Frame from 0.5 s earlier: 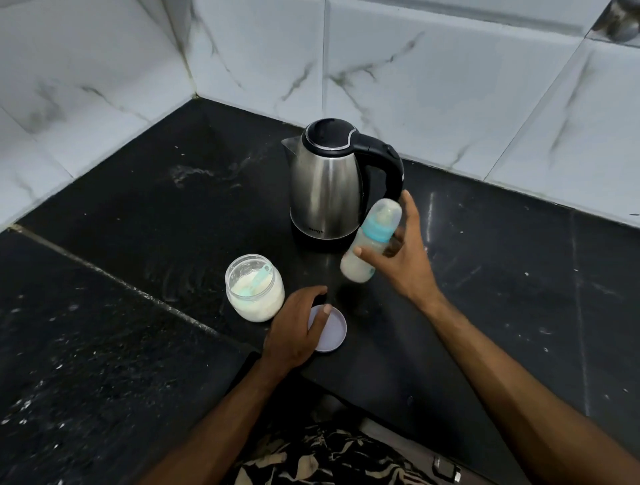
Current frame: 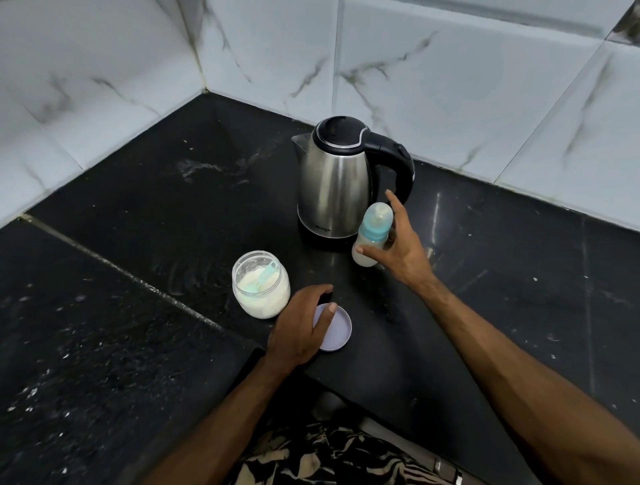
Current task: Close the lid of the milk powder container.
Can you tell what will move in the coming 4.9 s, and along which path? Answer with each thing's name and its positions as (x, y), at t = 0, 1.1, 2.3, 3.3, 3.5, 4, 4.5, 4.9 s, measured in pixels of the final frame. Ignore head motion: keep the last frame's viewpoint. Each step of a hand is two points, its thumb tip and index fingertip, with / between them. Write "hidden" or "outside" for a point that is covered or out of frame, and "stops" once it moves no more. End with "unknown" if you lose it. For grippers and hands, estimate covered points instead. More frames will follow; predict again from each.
round lavender lid: (331, 327) (332, 328) (278, 270) (255, 272) stops
left hand: (332, 302)/(329, 287) (346, 352)/(333, 299) (252, 314)/(248, 312) (274, 307)/(244, 261) stops
right hand: (358, 251)/(386, 194) (358, 324)/(366, 283) (279, 298)/(261, 243) (250, 298)/(236, 248) (247, 302)/(239, 243) (252, 298)/(240, 240) (247, 280)/(272, 242) (249, 294)/(255, 236)

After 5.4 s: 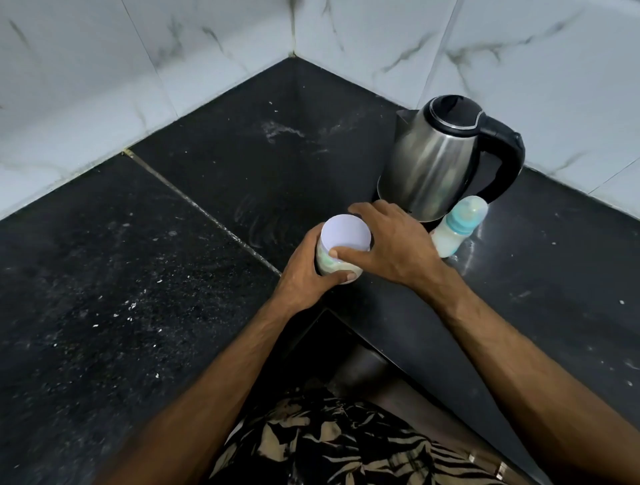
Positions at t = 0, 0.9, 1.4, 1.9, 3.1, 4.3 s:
right hand: (335, 250)/(351, 206) (352, 265)/(355, 199) (336, 263)/(340, 200) (345, 269)/(330, 207) (337, 268)/(336, 203) (329, 262)/(351, 202)

